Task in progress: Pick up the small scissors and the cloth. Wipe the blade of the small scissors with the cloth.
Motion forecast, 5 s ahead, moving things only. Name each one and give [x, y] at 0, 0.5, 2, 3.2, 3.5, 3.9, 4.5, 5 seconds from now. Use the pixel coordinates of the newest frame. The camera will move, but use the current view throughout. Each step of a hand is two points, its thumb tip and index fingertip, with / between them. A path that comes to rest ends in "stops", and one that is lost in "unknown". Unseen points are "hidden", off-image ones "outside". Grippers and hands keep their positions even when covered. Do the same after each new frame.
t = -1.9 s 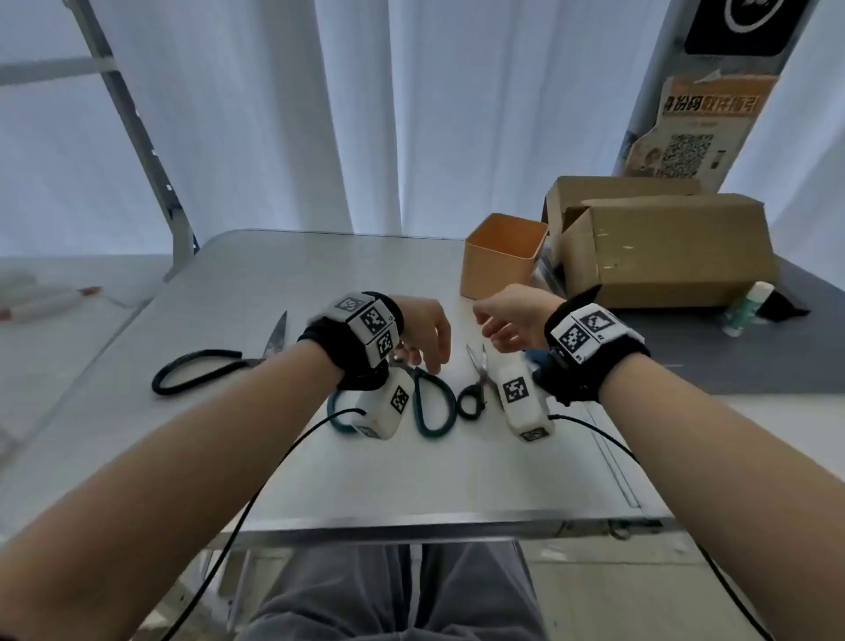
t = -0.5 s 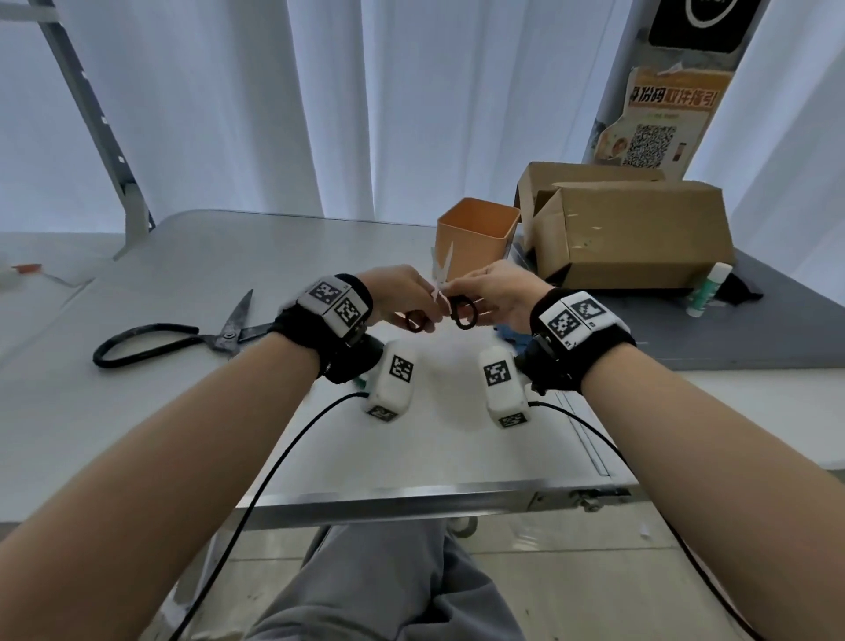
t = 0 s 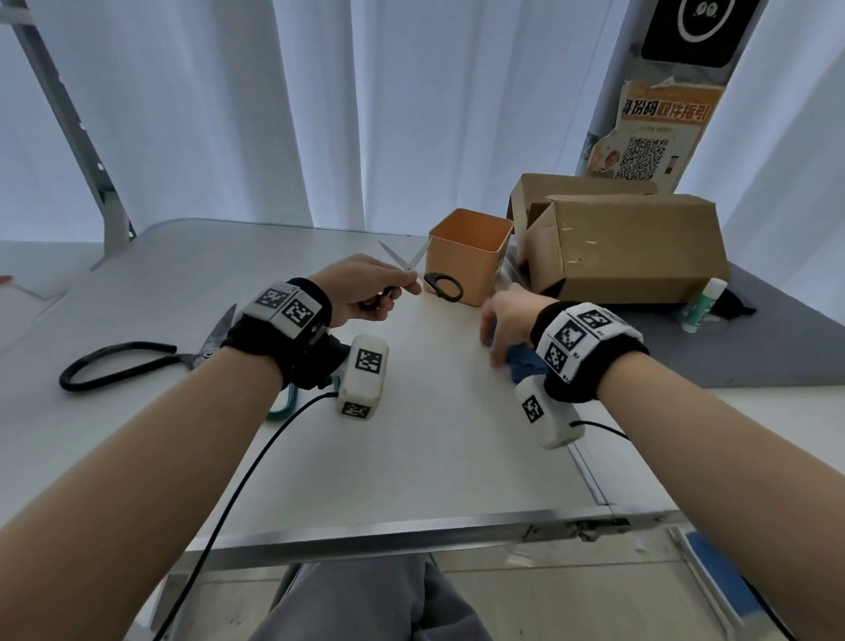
small black-handled scissors: [413, 274] [413, 244] [349, 174] [374, 166] [373, 162] [376, 153] stops
blue cloth: [523, 359] [502, 311] [391, 253] [375, 235] [376, 232] stops
left hand: [414, 275]/[416, 294] [419, 248]/[420, 263] [350, 175]/[353, 187] [376, 180]/[376, 185] [376, 177]/[378, 183] [379, 167]/[372, 179] [379, 160]/[371, 166] [377, 162]/[364, 162]
right hand: [493, 370]/[489, 344] [483, 256]/[476, 261] [418, 187]/[413, 166] [380, 161]/[392, 142] [376, 157]/[388, 143] [380, 149]/[390, 138] [378, 140]/[389, 129] [379, 145]/[383, 136]

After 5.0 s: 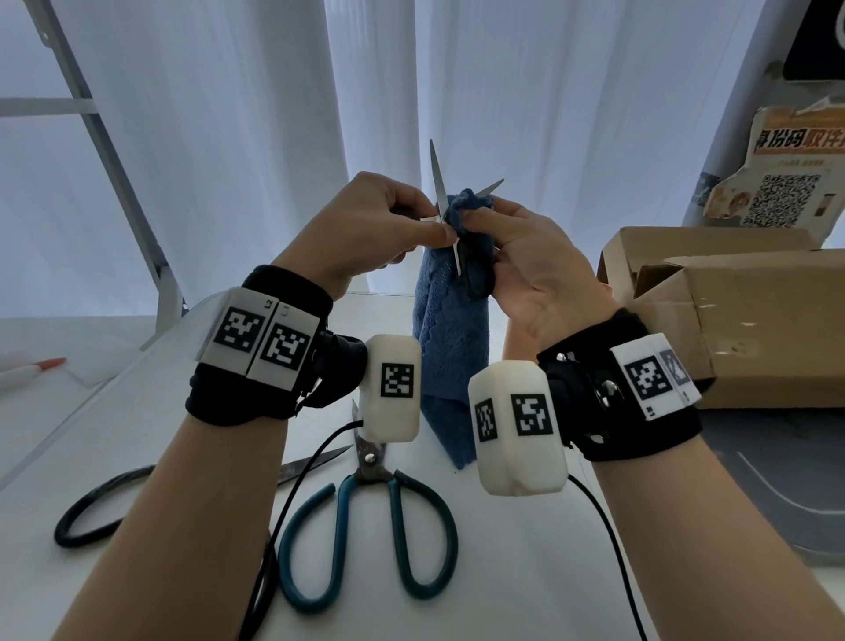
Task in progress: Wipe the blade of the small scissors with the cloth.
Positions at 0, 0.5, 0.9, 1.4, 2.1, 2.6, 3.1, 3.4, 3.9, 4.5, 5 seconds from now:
small black-handled scissors: [446, 221] [450, 226] [453, 227] [456, 230] [450, 220] [451, 221] [424, 203] [442, 212] [443, 207] [452, 214] [458, 216]
left hand: [452, 238]/[435, 238] [452, 239]/[436, 244] [458, 245]/[439, 249] [460, 246]/[443, 249] [459, 233]/[435, 234] [458, 238]/[434, 238] [436, 215]/[409, 226] [454, 225]/[422, 236] [454, 228]/[427, 233] [465, 234]/[439, 237] [475, 239]/[445, 242]
right hand: [454, 216]/[457, 202] [460, 225]/[462, 206] [463, 217]/[466, 208] [466, 223]/[469, 214] [468, 207]/[473, 195] [466, 210]/[482, 195] [480, 207]/[481, 218] [495, 200]/[487, 213] [458, 214]/[451, 204] [463, 210]/[461, 197] [468, 201]/[466, 193]

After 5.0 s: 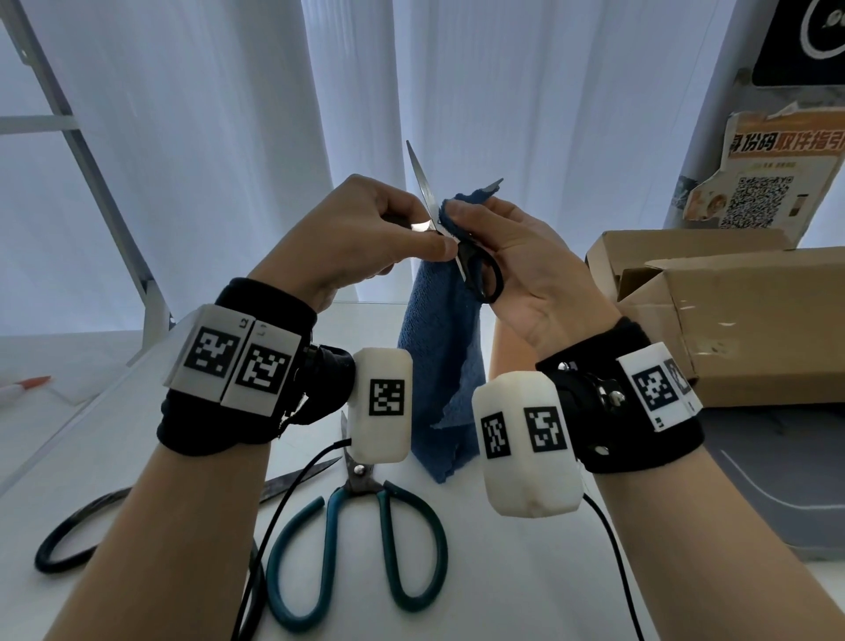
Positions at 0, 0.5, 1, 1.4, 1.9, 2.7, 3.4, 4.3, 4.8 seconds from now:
small black-handled scissors: [438, 226] [426, 223] [430, 221] [423, 221] [425, 223] [407, 246] [410, 253] [408, 250] [400, 243]
blue cloth: [442, 338] [442, 336] [446, 333] [452, 330] [443, 332] [453, 359] [457, 361] [456, 358] [464, 350]
left hand: [456, 248]/[427, 252] [445, 243]/[415, 251] [449, 242]/[415, 249] [445, 239]/[412, 250] [445, 242]/[414, 250] [414, 256]/[403, 254] [415, 261]/[401, 258] [412, 258]/[398, 257] [409, 247]/[397, 249]
right hand: [448, 211]/[447, 203] [474, 208]/[469, 197] [462, 209]/[455, 196] [487, 196]/[480, 181] [464, 209]/[457, 193] [429, 247]/[426, 231] [422, 255]/[428, 227] [427, 256]/[424, 228] [451, 224]/[452, 215]

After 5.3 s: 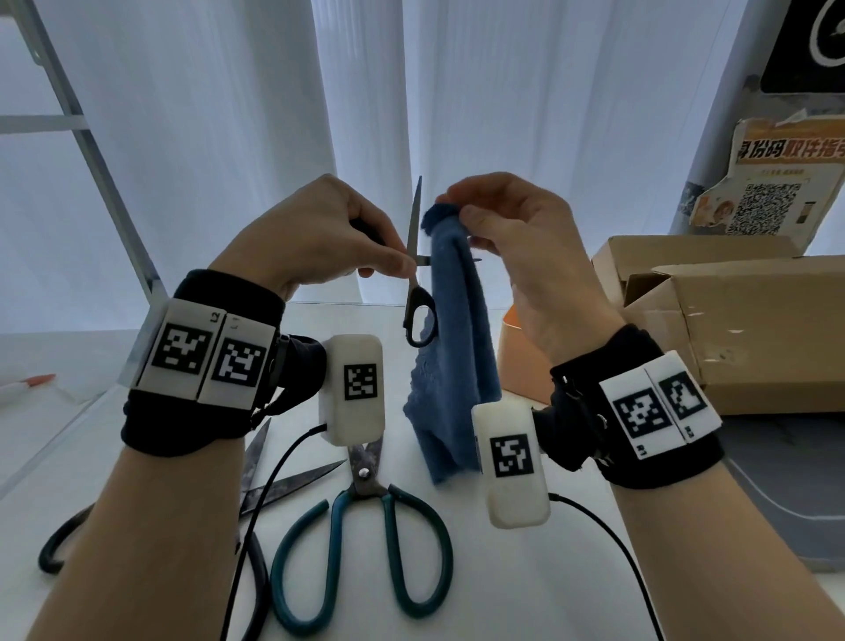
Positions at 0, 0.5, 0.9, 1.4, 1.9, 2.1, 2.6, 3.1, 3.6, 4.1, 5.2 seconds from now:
small black-handled scissors: [412, 260] [406, 253] [410, 260] [410, 257] [406, 257] [401, 258] [385, 250] [390, 252] [387, 253] [394, 266] [401, 272]
blue cloth: [452, 346] [443, 365] [444, 368] [448, 366] [453, 363] [454, 361] [468, 343] [470, 316] [466, 330] [448, 325] [445, 345]
left hand: [417, 266]/[404, 266] [411, 266]/[399, 264] [414, 271]/[404, 268] [413, 267]/[401, 265] [410, 264]/[398, 261] [407, 264]/[395, 262] [393, 254]/[383, 253] [396, 257]/[386, 256] [395, 258]/[383, 258] [400, 269]/[389, 269] [405, 280]/[394, 279]
right hand: [468, 222]/[453, 200] [420, 255]/[410, 249] [419, 265]/[423, 264] [420, 258]/[421, 261] [439, 258]/[436, 256] [445, 255]/[441, 254] [482, 219]/[471, 216] [493, 225]/[472, 198] [474, 243]/[465, 226] [451, 217]/[437, 211] [427, 278]/[424, 257]

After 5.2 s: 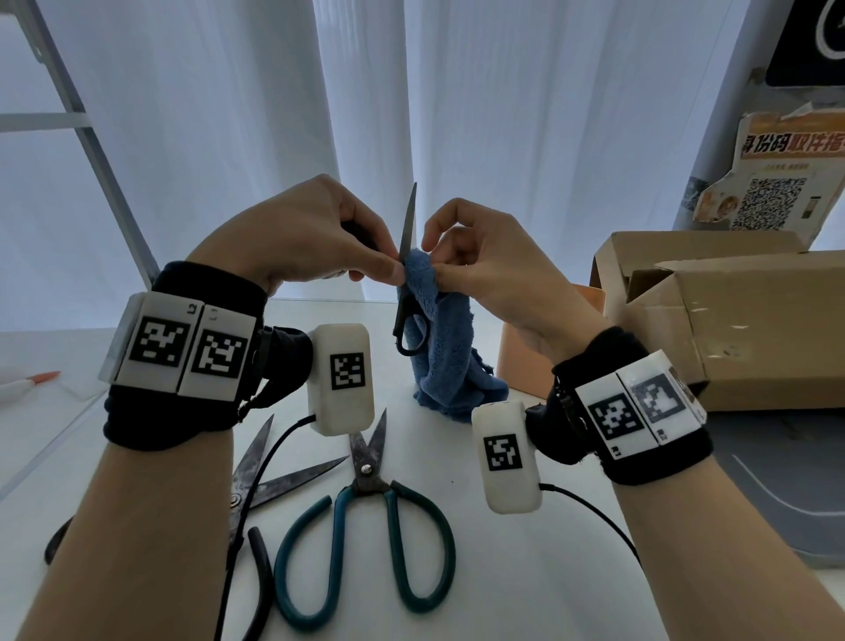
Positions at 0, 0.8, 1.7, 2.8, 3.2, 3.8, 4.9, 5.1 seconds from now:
small black-handled scissors: [403, 268] [404, 270] [417, 278] [410, 267] [401, 263] [396, 258] [385, 266] [394, 272]
blue cloth: [448, 341] [450, 341] [453, 348] [453, 337] [454, 338] [455, 335] [464, 313] [442, 330]
left hand: [407, 276]/[396, 275] [407, 277]/[394, 274] [419, 287]/[406, 286] [412, 269]/[401, 264] [403, 265]/[395, 261] [399, 257]/[390, 257] [388, 262]/[380, 263] [393, 274]/[385, 272]
right hand: [429, 274]/[426, 253] [427, 274]/[423, 246] [424, 273]/[417, 259] [436, 261]/[434, 250] [440, 261]/[442, 253] [451, 262]/[443, 248] [470, 208]/[467, 200] [423, 257]/[419, 238]

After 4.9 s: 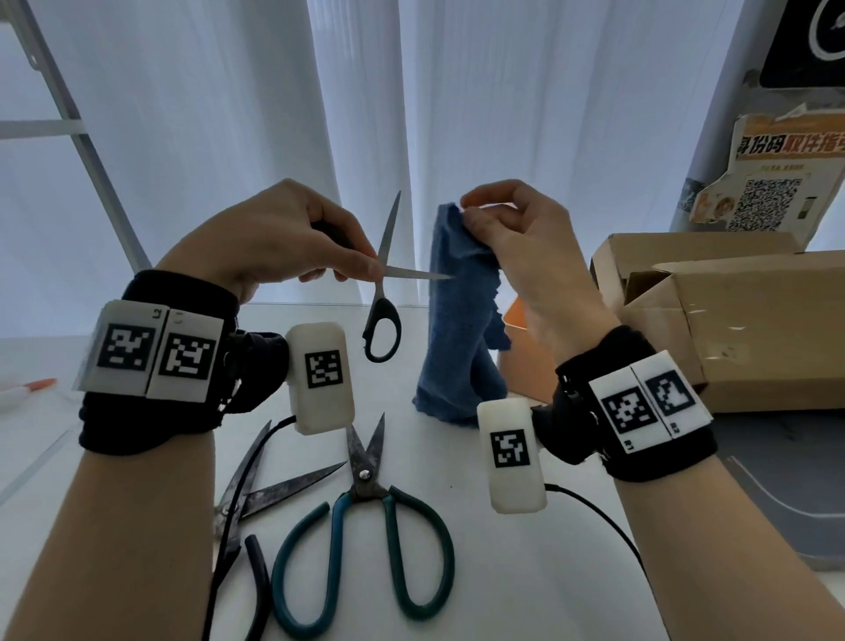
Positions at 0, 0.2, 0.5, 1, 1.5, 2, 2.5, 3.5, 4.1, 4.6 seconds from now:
small black-handled scissors: [382, 271] [391, 277] [400, 275] [412, 243] [376, 221] [386, 236] [405, 249] [418, 241] stops
blue cloth: [461, 317] [439, 335] [442, 344] [441, 337] [436, 353] [449, 331] [435, 342] [443, 327] stops
left hand: [384, 267]/[376, 267] [389, 278]/[381, 277] [406, 278]/[395, 267] [427, 239]/[392, 213] [379, 205]/[375, 207] [397, 227]/[385, 227] [417, 243]/[409, 232] [421, 232]/[416, 228] stops
right hand: [466, 211]/[463, 204] [419, 262]/[415, 242] [419, 289]/[415, 254] [429, 244]/[433, 219] [431, 250]/[439, 235] [497, 243]/[459, 199] [436, 243]/[449, 214] [444, 230]/[446, 210] [442, 229]/[447, 211] [443, 231]/[443, 218]

